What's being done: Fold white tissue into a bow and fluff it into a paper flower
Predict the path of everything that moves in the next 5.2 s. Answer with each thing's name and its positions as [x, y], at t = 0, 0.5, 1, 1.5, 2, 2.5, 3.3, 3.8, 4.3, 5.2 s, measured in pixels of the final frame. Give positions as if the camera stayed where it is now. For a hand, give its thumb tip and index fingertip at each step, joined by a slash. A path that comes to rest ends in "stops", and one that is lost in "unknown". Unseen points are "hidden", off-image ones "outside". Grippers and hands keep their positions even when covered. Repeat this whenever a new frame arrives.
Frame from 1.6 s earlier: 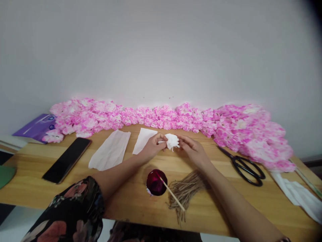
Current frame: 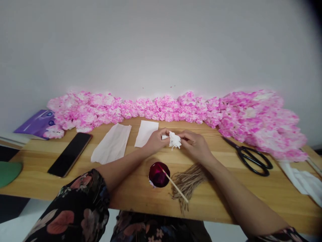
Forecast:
left hand: [172, 139]/[171, 137] [173, 136]/[169, 135] [172, 135]/[172, 137] [174, 138]/[168, 144] [170, 138]/[170, 142] [168, 136]/[167, 142] [175, 140]/[171, 133] [171, 137]/[171, 140] stops
right hand: [180, 139]/[173, 139] [183, 132]/[178, 130] [181, 134]/[177, 134] [179, 138]/[173, 136] [183, 131]/[178, 136] [184, 137]/[178, 135] [179, 137]/[175, 135] [181, 135]/[176, 133] [211, 196]/[206, 194] [179, 137]/[176, 139]

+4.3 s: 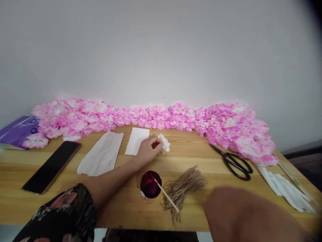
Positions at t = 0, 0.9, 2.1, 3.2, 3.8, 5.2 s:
left hand: [162, 144]/[161, 148] [163, 144]/[162, 147] [162, 146]/[161, 148] [163, 146]/[161, 150] [165, 147]/[163, 147] [161, 145]/[162, 135]
right hand: [196, 200]/[192, 200] [169, 145]/[167, 147] [168, 147]/[165, 147] [185, 134]/[181, 136] [170, 144]/[165, 142] [167, 144]/[164, 144]

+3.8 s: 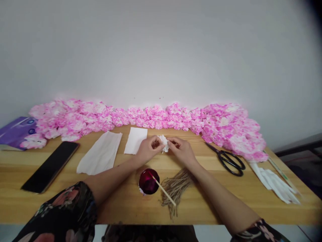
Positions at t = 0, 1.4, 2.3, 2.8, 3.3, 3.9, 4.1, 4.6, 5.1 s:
left hand: [164, 146]/[162, 145] [160, 144]/[161, 134] [158, 141]/[157, 130] [159, 141]/[158, 131] [159, 143]/[157, 133] [161, 144]/[159, 144] [162, 145]/[162, 145] stops

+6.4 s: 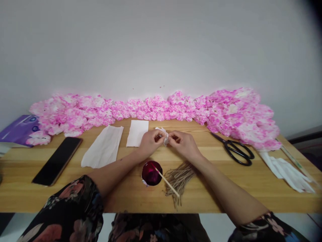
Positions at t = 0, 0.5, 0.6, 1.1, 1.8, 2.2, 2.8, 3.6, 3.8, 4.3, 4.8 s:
right hand: [169, 139]/[168, 141] [169, 139]/[167, 141] [169, 139]/[167, 141] [170, 138]/[167, 140] [170, 138]/[167, 141] [170, 138]/[168, 140] [171, 138]/[169, 139] [170, 138]/[167, 140] [171, 138]/[168, 139] [168, 137]/[165, 132] [171, 135]/[166, 133]

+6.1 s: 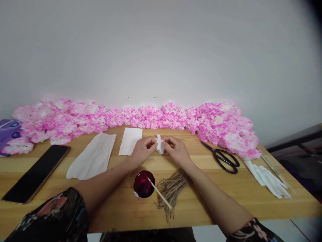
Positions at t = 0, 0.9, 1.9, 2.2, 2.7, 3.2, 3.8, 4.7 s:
left hand: [157, 144]/[157, 146] [156, 141]/[155, 144] [155, 144]/[156, 138] [158, 145]/[157, 136] [155, 144]/[155, 132] stops
right hand: [163, 142]/[160, 142] [163, 143]/[163, 147] [165, 144]/[165, 146] [163, 145]/[164, 147] [160, 146]/[163, 150] [161, 146]/[164, 151] [164, 143]/[164, 147] [163, 142]/[162, 146]

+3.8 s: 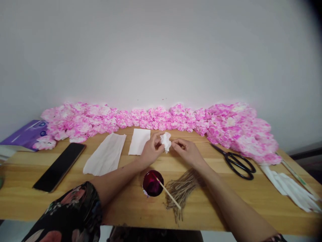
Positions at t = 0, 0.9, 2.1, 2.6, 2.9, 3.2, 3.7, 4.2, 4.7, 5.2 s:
left hand: [165, 146]/[165, 134] [164, 145]/[165, 134] [163, 143]/[160, 138] [165, 145]/[162, 143] [164, 145]/[164, 145] [165, 146]/[166, 145] stops

